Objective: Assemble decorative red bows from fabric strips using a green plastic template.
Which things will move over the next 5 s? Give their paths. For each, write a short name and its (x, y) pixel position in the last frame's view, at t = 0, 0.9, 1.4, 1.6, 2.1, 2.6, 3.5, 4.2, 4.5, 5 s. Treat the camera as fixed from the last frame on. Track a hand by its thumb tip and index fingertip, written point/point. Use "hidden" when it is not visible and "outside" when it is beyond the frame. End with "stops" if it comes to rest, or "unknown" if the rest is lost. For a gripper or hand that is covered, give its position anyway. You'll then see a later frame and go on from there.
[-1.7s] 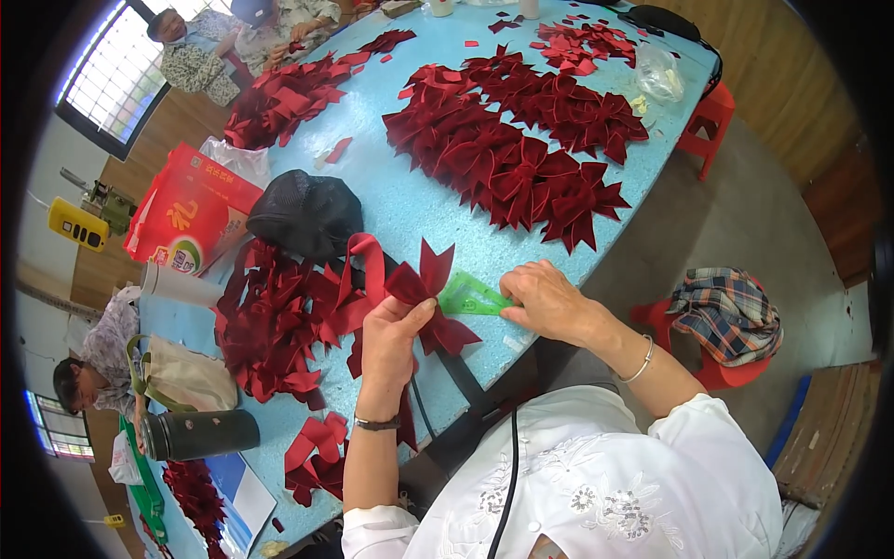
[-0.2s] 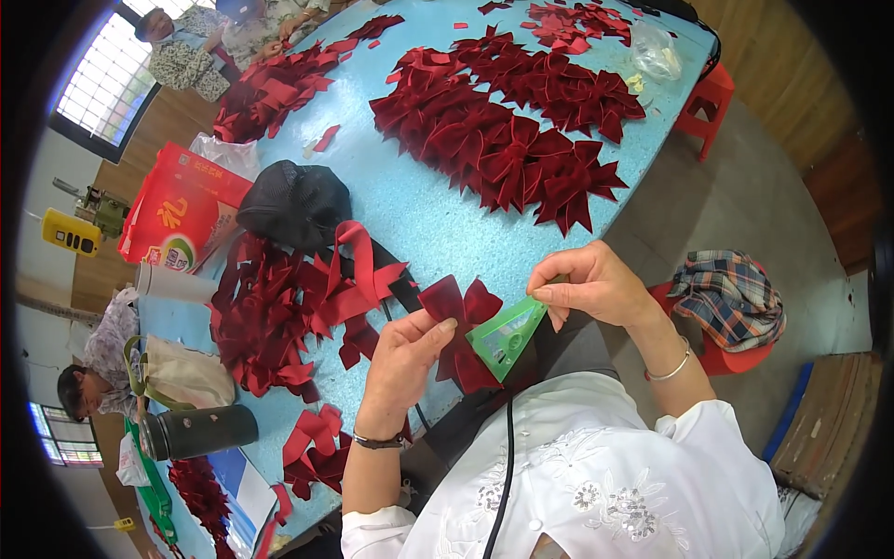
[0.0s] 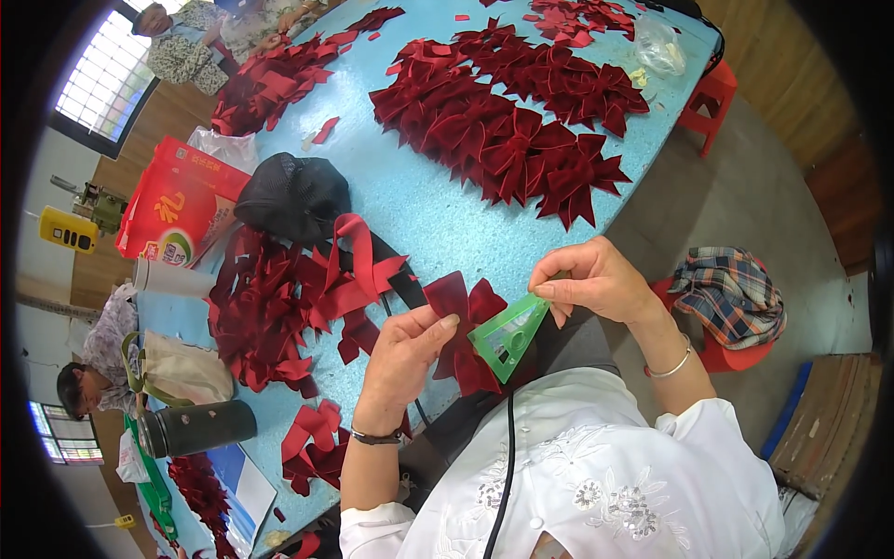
dark red ribbon bow: (465, 324) (465, 337) (457, 346) (455, 349) (453, 351) (452, 349) (454, 347) (452, 304) stops
green plastic triangle template: (507, 337) (509, 345) (507, 348) (505, 352) (503, 354) (500, 352) (499, 345) (510, 314) (515, 320) (513, 327)
left hand: (452, 317)/(463, 315) (473, 353)/(476, 329) (470, 361)/(470, 342) (467, 366)/(467, 347) (462, 368)/(461, 352) (458, 366)/(454, 356) (459, 362)/(457, 346) (453, 313)/(456, 301) (456, 310)/(461, 302) (455, 312)/(462, 310)
right hand: (544, 289)/(538, 293) (541, 295)/(535, 300) (535, 311)/(521, 288) (516, 339)/(498, 302) (514, 344)/(493, 302) (519, 333)/(505, 284) (521, 326)/(514, 270) (534, 294)/(528, 295) (537, 311)/(534, 308) (540, 348)/(535, 336)

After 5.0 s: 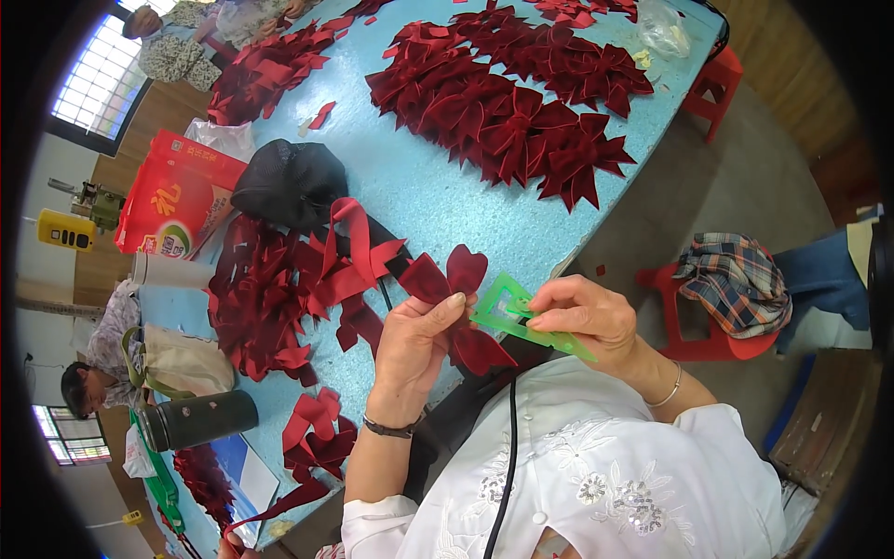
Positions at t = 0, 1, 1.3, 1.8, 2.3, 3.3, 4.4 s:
dark red ribbon bow: (455, 291) (443, 294) (436, 288) (430, 289) (423, 286) (415, 289) (420, 298)
green plastic triangle template: (514, 312) (494, 306) (491, 302) (485, 302) (478, 294) stops
left hand: (454, 297)/(462, 294) (456, 309)/(453, 285) (453, 303)/(447, 278) (450, 306)/(441, 275) (445, 305)/(432, 276) (433, 301)/(430, 287) (443, 310)/(439, 298)
right hand: (542, 334)/(536, 321) (530, 330)/(518, 312) (524, 333)/(502, 321) (509, 351)/(493, 341) (490, 355)/(479, 328) (482, 334)/(478, 332) (492, 325)/(483, 326)

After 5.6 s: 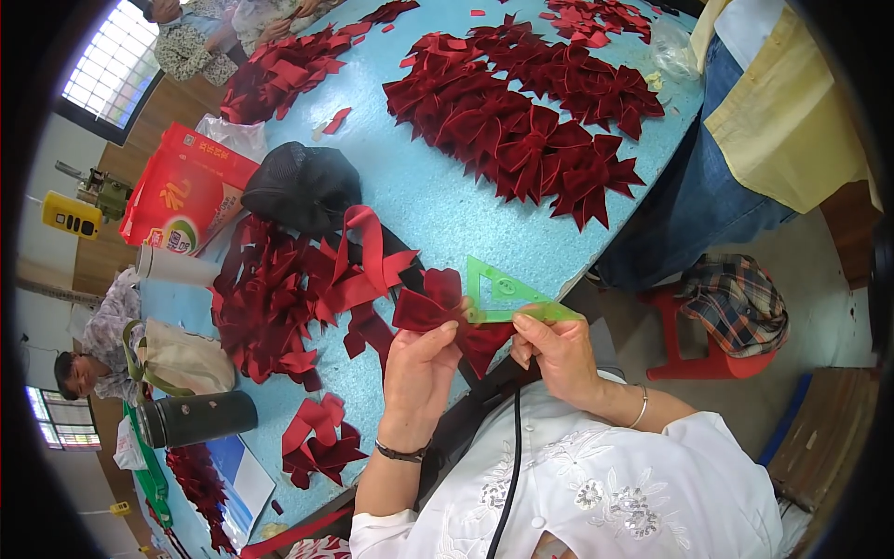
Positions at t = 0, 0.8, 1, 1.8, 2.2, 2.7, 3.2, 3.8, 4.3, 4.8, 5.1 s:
dark red ribbon bow: (441, 309) (441, 310) (438, 311) (432, 315) (435, 313) (431, 302) (440, 280) (427, 273) (455, 275) stops
green plastic triangle template: (501, 296) (495, 302) (492, 304) (483, 303) (485, 300) (480, 291) (491, 272) (497, 256) (456, 234) (444, 218) (441, 218)
left hand: (447, 325)/(453, 300) (465, 328)/(458, 300) (465, 327)/(463, 306) (453, 321)/(460, 314) (455, 316)/(464, 312) (455, 305)/(456, 290) (459, 283)/(450, 262) (442, 274)/(430, 256) (467, 284)/(469, 278) (467, 313)/(472, 292) (475, 312)/(477, 294)
right hand: (521, 321)/(514, 325) (515, 327)/(510, 334) (512, 328)/(506, 335) (507, 339)/(503, 339) (510, 334)/(507, 336) (516, 319)/(509, 317) (544, 284)/(533, 282) (530, 283)/(524, 284) (482, 260)/(482, 258) (469, 252)/(471, 234) (464, 252)/(468, 241)

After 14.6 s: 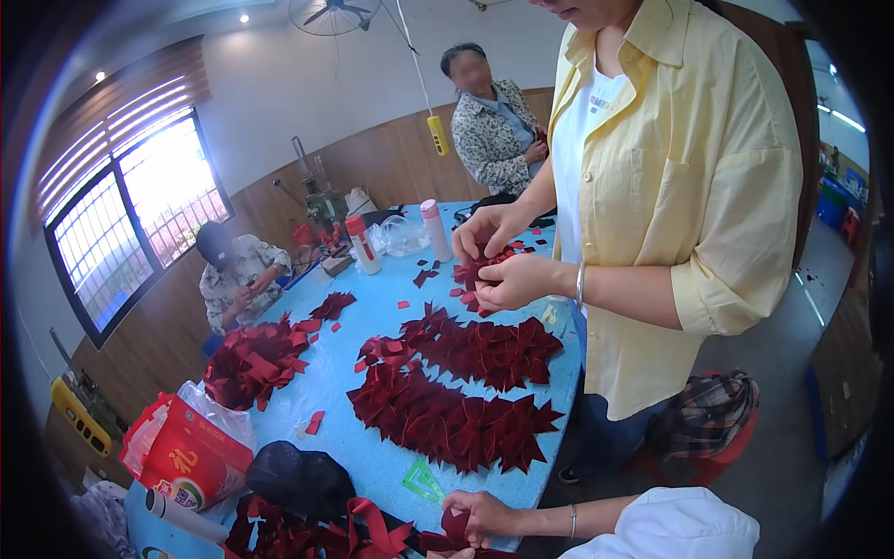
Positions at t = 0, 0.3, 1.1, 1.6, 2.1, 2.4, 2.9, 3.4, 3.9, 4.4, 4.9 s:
right hand: (455, 523)/(446, 508) (456, 525)/(447, 510) (453, 522)/(446, 508) (452, 518)/(446, 508) (453, 519)/(448, 510) (457, 522)/(446, 508) (463, 517)/(448, 509) (476, 513)/(461, 509) (479, 522)/(462, 507) stops

